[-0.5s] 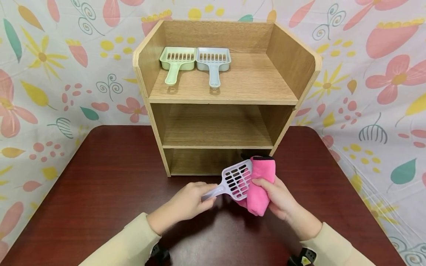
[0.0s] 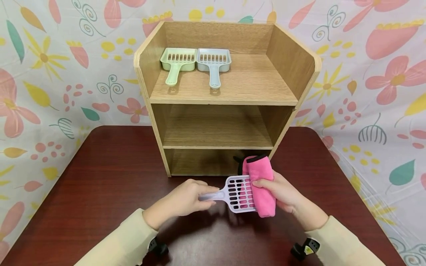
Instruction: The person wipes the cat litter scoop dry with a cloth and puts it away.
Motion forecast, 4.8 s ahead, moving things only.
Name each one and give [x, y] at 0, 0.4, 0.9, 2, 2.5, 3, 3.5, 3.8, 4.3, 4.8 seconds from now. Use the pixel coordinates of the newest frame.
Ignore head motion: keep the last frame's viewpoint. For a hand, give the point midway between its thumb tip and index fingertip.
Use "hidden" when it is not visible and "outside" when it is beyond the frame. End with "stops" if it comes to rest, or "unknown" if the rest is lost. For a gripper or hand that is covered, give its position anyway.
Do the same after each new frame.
lavender cat litter scoop: [236, 194] [238, 189] [233, 182] [244, 113] [244, 94] [249, 87] [254, 86] [257, 83] [255, 75] [253, 68]
pink cloth with black trim: [260, 185] [265, 183] [274, 184] [278, 191] [277, 192] [278, 193] [277, 193] stops
left hand: [224, 197] [218, 190] [211, 183] [208, 127] [223, 110] [243, 105] [259, 111] [271, 116] [276, 107] [271, 95]
right hand: [258, 180] [263, 178] [274, 177] [284, 185] stops

